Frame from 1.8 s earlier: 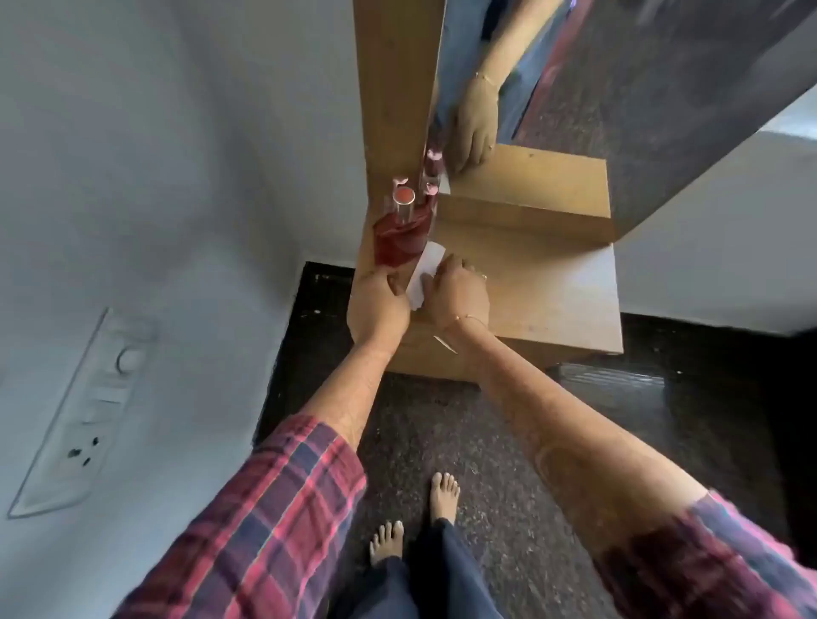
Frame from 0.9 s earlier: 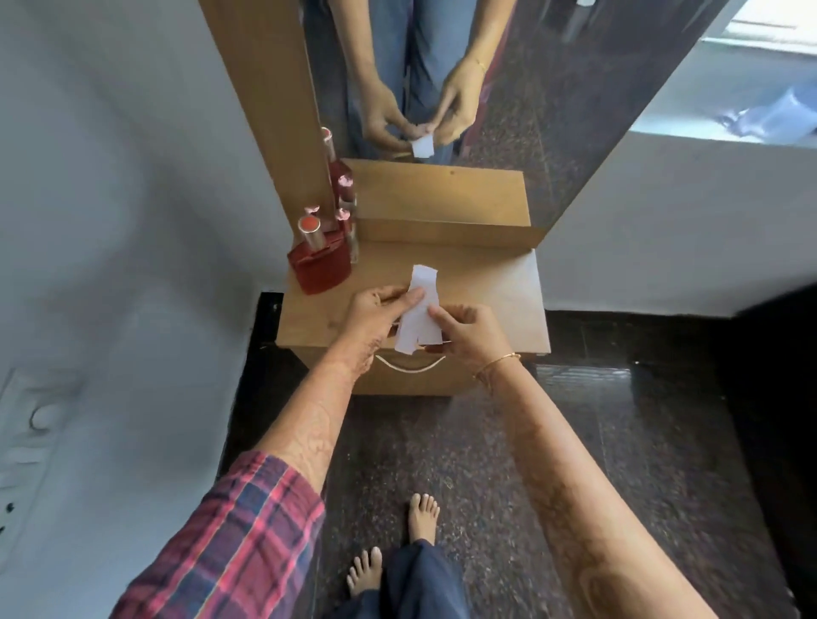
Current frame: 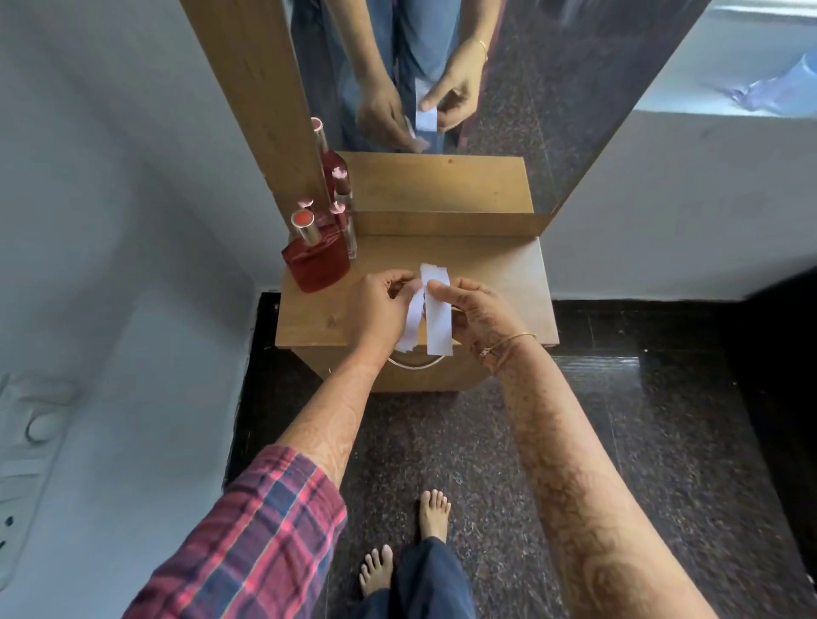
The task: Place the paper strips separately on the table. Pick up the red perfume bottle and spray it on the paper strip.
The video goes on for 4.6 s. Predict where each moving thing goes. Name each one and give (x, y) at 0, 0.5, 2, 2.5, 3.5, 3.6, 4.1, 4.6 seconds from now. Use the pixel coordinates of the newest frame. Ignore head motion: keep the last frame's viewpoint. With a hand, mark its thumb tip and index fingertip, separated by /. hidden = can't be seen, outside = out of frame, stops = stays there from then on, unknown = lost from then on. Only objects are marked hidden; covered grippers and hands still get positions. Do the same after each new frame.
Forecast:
stack of white paper strips: (411, 319) (496, 299) (536, 287) stops
white paper strip: (438, 310) (523, 312) (469, 292) (471, 282) stops
red perfume bottle: (317, 262) (317, 262) (317, 262) (317, 262) (405, 289) (425, 289) (456, 324) (466, 330)
silver cap with red top: (306, 227) (306, 227) (306, 227) (306, 227) (389, 248) (412, 247) (405, 197) (427, 291)
left hand: (413, 276)/(416, 274) (500, 275)/(497, 274) (462, 311)/(460, 274) (327, 250)/(321, 251) (411, 240)/(392, 201) (430, 237)/(423, 204) (441, 161)/(443, 147) (476, 279)/(475, 278)
right hand: (426, 285)/(431, 293) (521, 309)/(512, 301) (472, 282)/(482, 289) (372, 271)/(383, 257) (365, 285)/(416, 260) (400, 278)/(444, 255) (417, 330)/(482, 288) (437, 336)/(483, 281)

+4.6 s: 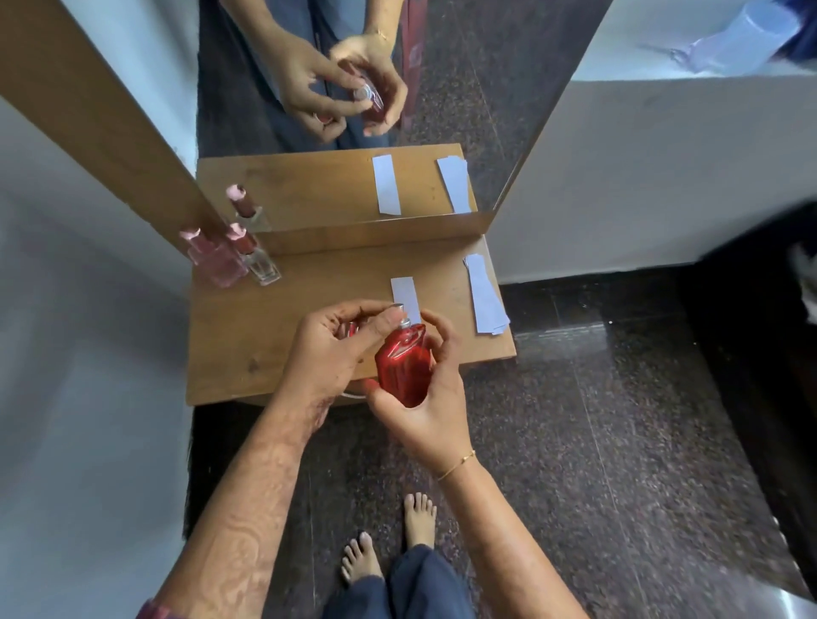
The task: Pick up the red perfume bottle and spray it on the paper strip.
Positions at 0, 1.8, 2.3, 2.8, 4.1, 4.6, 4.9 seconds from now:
red perfume bottle: (405, 364) (445, 398) (452, 405) (460, 414) (429, 387) (398, 397) (383, 388)
silver cap with red top: (349, 329) (376, 375) hidden hidden (359, 344) (367, 333) (371, 344)
left hand: (403, 311)/(404, 307) (417, 327)/(431, 319) (444, 344)/(458, 332) (423, 335)/(435, 327) (390, 337)/(395, 302) (361, 294)/(381, 285) (378, 307)/(391, 301)
right hand: (364, 385)/(415, 308) (405, 417)/(416, 342) unknown

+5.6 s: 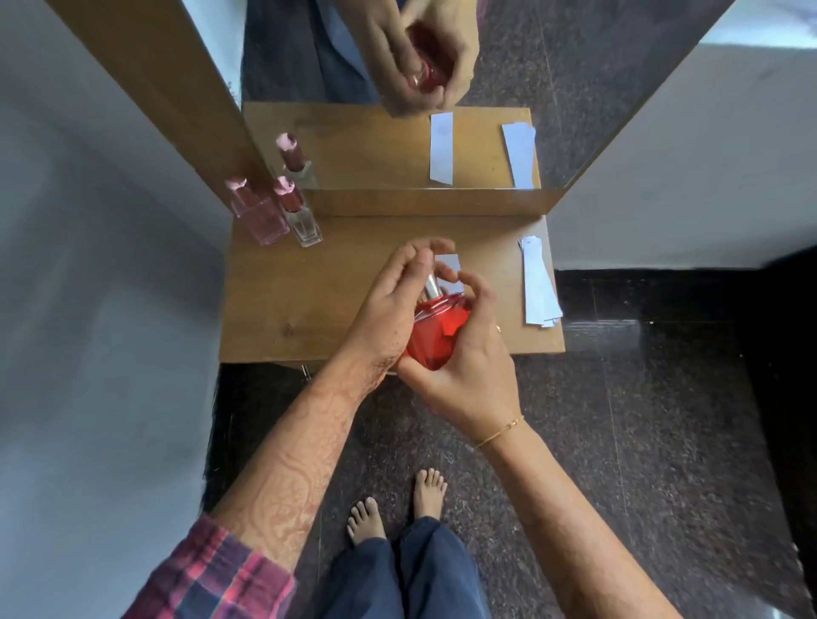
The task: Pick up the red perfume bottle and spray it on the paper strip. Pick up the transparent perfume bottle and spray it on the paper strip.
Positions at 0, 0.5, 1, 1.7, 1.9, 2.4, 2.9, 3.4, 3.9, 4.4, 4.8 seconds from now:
white paper strip: (451, 274) (451, 274) (451, 274) (494, 278) (482, 270) (477, 277) stops
red perfume bottle: (435, 331) (457, 241) (457, 231) (496, 225) (484, 222) stops
silver cap with red top: (430, 283) (476, 191) (469, 190) (514, 186) (503, 183) stops
transparent perfume bottle: (304, 226) (304, 226) (304, 226) (304, 226) (304, 226) (304, 226) (304, 226) (309, 220) (419, 277) (568, 329) (589, 338)
metallic pink cap: (287, 193) (287, 193) (287, 193) (287, 193) (287, 193) (287, 193) (287, 193) (299, 190) (422, 225) (521, 266) (520, 266)
left hand: (432, 250)/(451, 250) (445, 236)/(446, 187) (443, 234)/(438, 192) (483, 230)/(481, 189) (476, 225)/(472, 185) (473, 229)/(464, 184) (301, 220)/(308, 208) (225, 231)/(238, 223) (427, 224)/(435, 222) (525, 263)/(536, 265) (556, 278)/(520, 258)
right hand: (386, 352)/(455, 270) (456, 263)/(475, 212) (490, 285)/(488, 261) (494, 318)/(484, 291) (480, 314)/(472, 287) (478, 313)/(481, 272) (364, 267)/(359, 223) (288, 219)/(307, 200) (389, 271)/(404, 259) (564, 339)/(561, 327) (586, 349)/(587, 334)

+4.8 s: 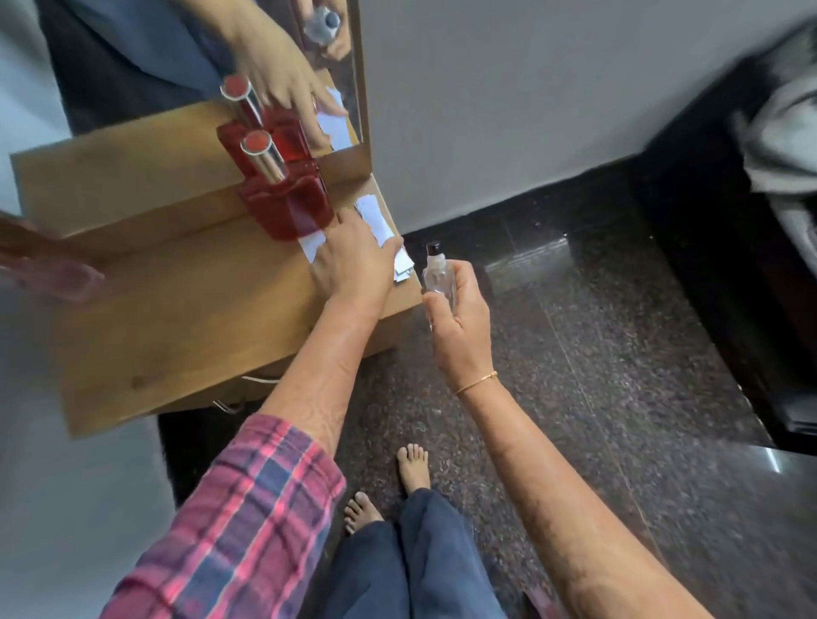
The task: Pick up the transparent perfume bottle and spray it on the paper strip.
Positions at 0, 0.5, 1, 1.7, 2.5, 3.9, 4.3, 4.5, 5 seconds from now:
stack of white paper strips: (383, 235) (383, 235) (372, 234) (369, 245) (366, 236) stops
white paper strip: hidden hidden hidden (315, 212) (178, 288) (137, 311) (131, 311) (140, 308) (145, 305)
transparent perfume bottle: (438, 281) (407, 268) (406, 270) (400, 272) (334, 324) (238, 344) (241, 367) (242, 370) (248, 363)
metallic pink cap: (332, 237) (339, 236) (346, 236) (290, 251) (162, 324) (152, 324) (150, 323) (156, 320) (157, 317)
left hand: (394, 233)/(356, 225) (372, 236)/(347, 225) (374, 228)/(375, 241) (318, 216)/(312, 241) (203, 296)/(208, 301) (193, 304)/(192, 315) (196, 298)/(191, 317) (201, 302)/(193, 316) (201, 300)/(198, 316)
right hand: (430, 294)/(428, 278) (388, 271)/(393, 243) (389, 272)/(393, 247) (383, 270)/(392, 256) (292, 289)/(306, 282) (208, 345)/(196, 322) (203, 349)/(205, 325) (209, 350)/(206, 329) (216, 344)/(209, 324)

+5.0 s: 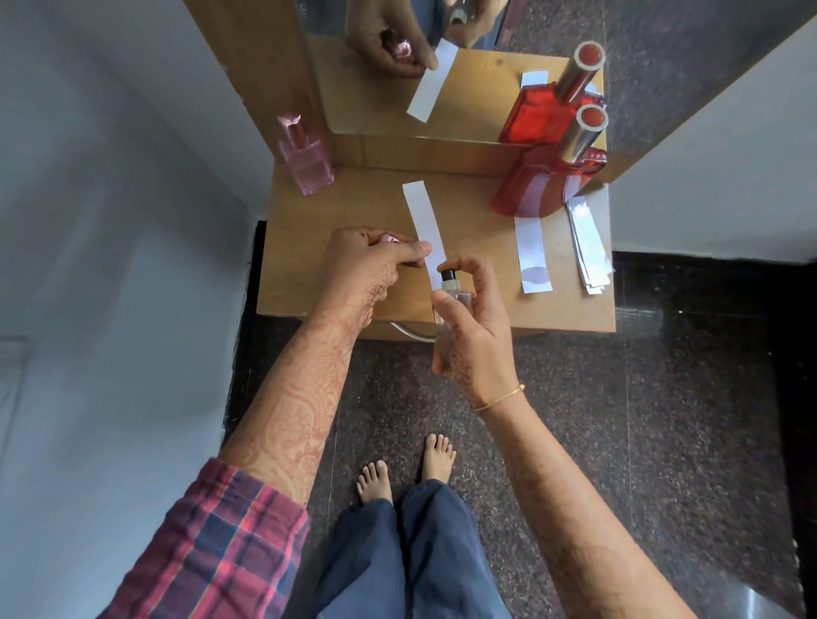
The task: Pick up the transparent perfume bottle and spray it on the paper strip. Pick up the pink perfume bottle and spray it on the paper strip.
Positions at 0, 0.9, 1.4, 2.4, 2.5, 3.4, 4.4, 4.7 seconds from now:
transparent perfume bottle: (451, 319) (503, 320) (457, 304) (436, 193) (434, 192) (443, 190) stops
metallic pink cap: (389, 240) (393, 237) (447, 262) (446, 157) (439, 155) (452, 158) stops
left hand: (433, 241)/(422, 254) (432, 234)/(411, 260) (446, 212)/(489, 249) (427, 262)/(406, 204) (429, 266)/(406, 200) (431, 257)/(420, 199) (334, 160)/(307, 134) (339, 159)/(307, 134)
right hand: (439, 290)/(444, 269) (493, 286)/(505, 245) (428, 300)/(465, 260) (410, 203)/(438, 164) (410, 200)/(447, 162) (477, 268)/(532, 240) (516, 269)/(527, 248) (582, 255)/(597, 243)

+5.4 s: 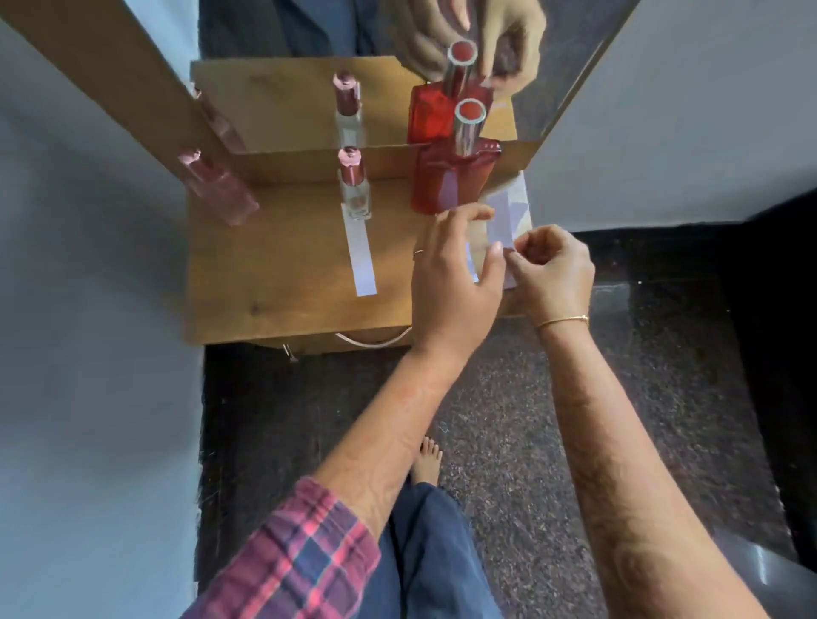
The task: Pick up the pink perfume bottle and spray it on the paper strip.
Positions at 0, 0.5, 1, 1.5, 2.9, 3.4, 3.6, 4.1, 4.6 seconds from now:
white paper strip: (499, 223) (554, 220) (575, 199) (688, 77) (109, 261) (104, 222) (156, 209) (231, 274) (264, 289)
pink perfume bottle: (225, 197) (225, 197) (225, 197) (225, 197) (217, 196) (216, 250) (227, 269) (286, 370) (313, 397)
metallic pink cap: (197, 165) (197, 165) (197, 165) (197, 165) (195, 165) (158, 209) (170, 223) (193, 247) (239, 268)
left hand: (488, 246)/(484, 213) (482, 288)/(514, 235) (511, 288)/(506, 230) (534, 242)/(521, 228) (115, 258)/(80, 266) (154, 218)/(155, 209) (188, 219)/(206, 220) (203, 227)/(239, 246) (241, 251)/(278, 263)
right hand: (507, 249)/(515, 249) (548, 214)/(551, 219) (562, 185)/(565, 186) (668, 106)/(674, 111) (184, 215)/(232, 166) (195, 266)/(212, 238) (214, 298)/(229, 262) (265, 341)/(256, 339) (281, 375)/(280, 326)

